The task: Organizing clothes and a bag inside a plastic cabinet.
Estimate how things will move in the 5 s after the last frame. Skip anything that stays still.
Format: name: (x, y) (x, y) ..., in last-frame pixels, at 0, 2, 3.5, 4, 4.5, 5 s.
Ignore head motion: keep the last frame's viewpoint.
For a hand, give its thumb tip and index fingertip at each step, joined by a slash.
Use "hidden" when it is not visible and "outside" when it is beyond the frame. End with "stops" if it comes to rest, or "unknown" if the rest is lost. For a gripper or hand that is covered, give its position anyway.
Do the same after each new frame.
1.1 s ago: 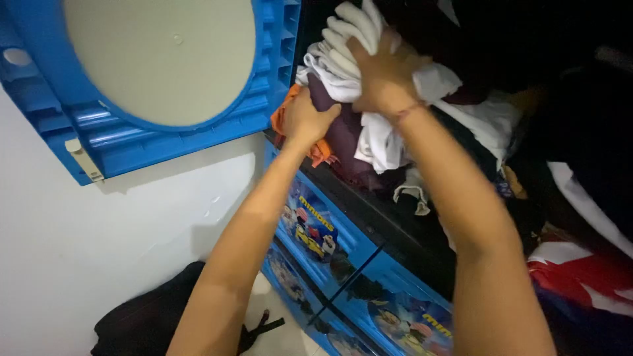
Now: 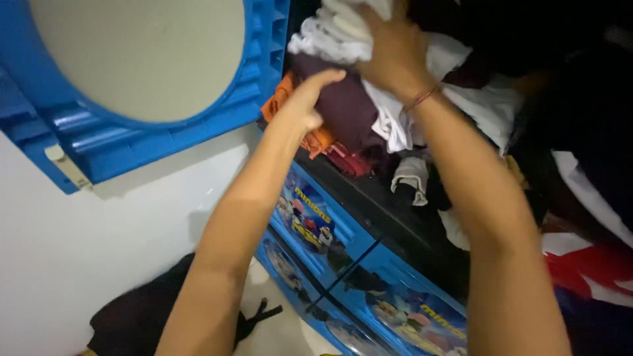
stack of folded white clothes: (358, 20) (363, 40) (376, 41) (369, 56) hidden hidden
left hand: (341, 76)/(345, 71) (387, 27)/(377, 3) (405, 88)/(412, 44) (258, 260)/(252, 240) outside outside

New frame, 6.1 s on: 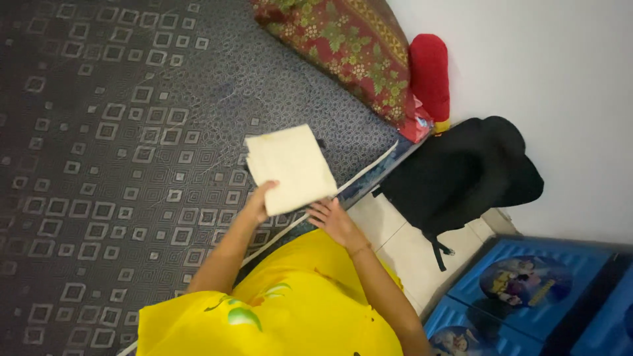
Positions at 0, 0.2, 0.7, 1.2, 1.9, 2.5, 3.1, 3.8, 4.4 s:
folded cream cloth with gold border: (291, 169) (306, 179) (316, 183) (321, 196) (293, 174) (276, 167) stops
black apron with long straps: (295, 173) (310, 181) (321, 185) (336, 190) (311, 176) (351, 163) (332, 166) (317, 163) (296, 154)
left hand: (275, 180)/(283, 177) (295, 195)/(303, 190) (300, 204)/(304, 203) (307, 154)/(319, 157) (273, 122)/(289, 120) (264, 151)/(271, 144) (313, 184)/(320, 167) (306, 179)/(305, 167) (297, 173)/(293, 164)
right hand: (335, 197)/(316, 198) (330, 187)/(318, 180) (334, 188)/(332, 174) (318, 234)/(315, 200) (329, 183)/(328, 179) (375, 180)/(363, 161) (335, 189)/(367, 160) (341, 174)/(319, 161) (303, 171)/(316, 172)

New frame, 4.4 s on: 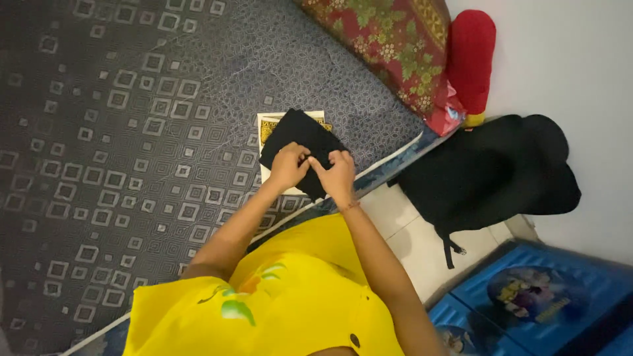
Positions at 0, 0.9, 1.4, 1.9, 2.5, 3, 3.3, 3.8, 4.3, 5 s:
black apron with long straps: (304, 153) (301, 152) (305, 150) (327, 150) (324, 155) (314, 156) (323, 154) (323, 147) (348, 170) (392, 191)
left hand: (309, 158)/(306, 148) (305, 163)/(306, 138) (200, 160)/(157, 141) (317, 186)/(334, 150) (291, 130)/(313, 135) (282, 126)/(312, 124) (339, 135)/(341, 137) (335, 140)/(349, 148) (323, 144)/(347, 157) (343, 172)/(351, 152)
right hand: (315, 157)/(330, 159) (325, 153)/(332, 136) (358, 139)/(361, 134) (347, 144)/(344, 145) (352, 138)/(339, 132) (344, 166)/(335, 136) (331, 163)/(343, 126) (332, 169)/(341, 147) (383, 163)/(374, 110) (423, 201)/(406, 163)

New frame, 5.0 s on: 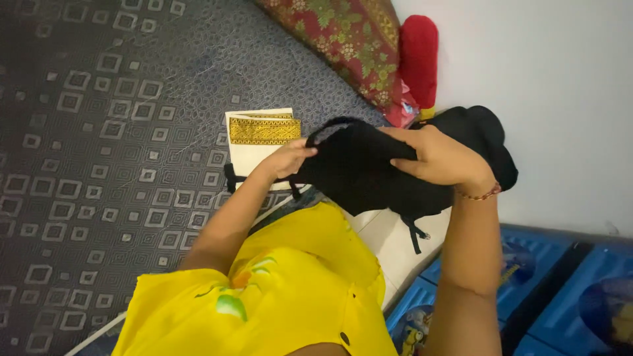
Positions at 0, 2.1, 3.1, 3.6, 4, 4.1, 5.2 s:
black apron with long straps: (364, 168) (273, 112) (280, 138) (278, 141) (281, 141) (270, 140) (252, 145)
right hand: (394, 165)/(376, 133) (329, 87)/(318, 71) (288, 139)/(290, 112) (315, 136)/(330, 141) (313, 134)/(321, 127) (283, 142)/(289, 130) (260, 144)/(267, 117)

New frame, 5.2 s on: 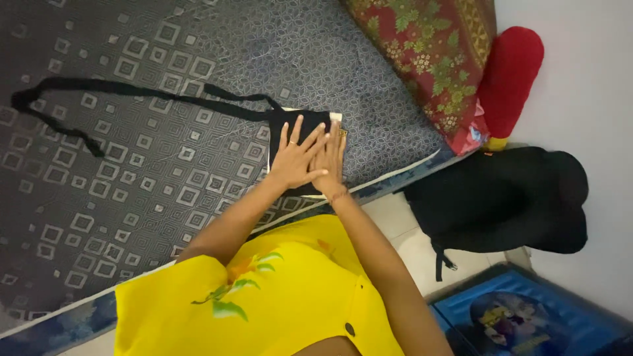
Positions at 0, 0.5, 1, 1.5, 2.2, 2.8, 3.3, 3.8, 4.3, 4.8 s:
black apron with long straps: (300, 150) (303, 152) (306, 152) (321, 191) (330, 220) (321, 174) (319, 171) (327, 167) (333, 175) (328, 165)
left hand: (327, 162)/(322, 126) (283, 140)/(267, 119) (282, 137)/(276, 128) (309, 178)/(321, 162) (330, 220)/(344, 206) (311, 158)/(323, 156) (306, 157)/(319, 132) (313, 162)/(325, 134) (325, 163)/(336, 143) (315, 157)/(324, 133)
right hand: (308, 148)/(321, 122) (324, 164)/(329, 153) (320, 155)/(308, 142) (348, 191)/(335, 179) (325, 176)/(307, 143) (344, 213)/(340, 160) (505, 200)/(477, 183) (422, 167)/(432, 153) (364, 175)/(371, 164) (376, 171)/(382, 167)

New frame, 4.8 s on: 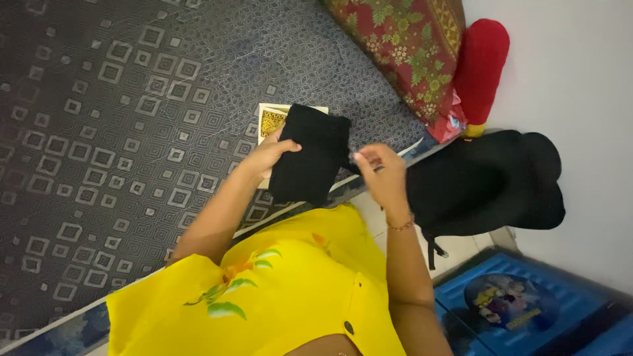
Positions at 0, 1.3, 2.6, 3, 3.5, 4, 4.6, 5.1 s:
black apron with long straps: (310, 154) (319, 163) (302, 215) (306, 224) (312, 180) (326, 153) (341, 166) (344, 173)
left hand: (297, 148)/(305, 125) (312, 141)/(321, 145) (316, 233)/(323, 219) (323, 214)/(326, 193) (323, 140)/(328, 134) (327, 143)/(331, 131) (342, 162)/(348, 140) (339, 166)/(348, 149)
right hand: (356, 156)/(361, 152) (348, 159)/(346, 151) (380, 156)/(375, 152) (340, 70)/(341, 53) (431, 231)/(421, 191) (422, 213)/(444, 199) (349, 179)/(367, 174) (380, 199)/(391, 181)

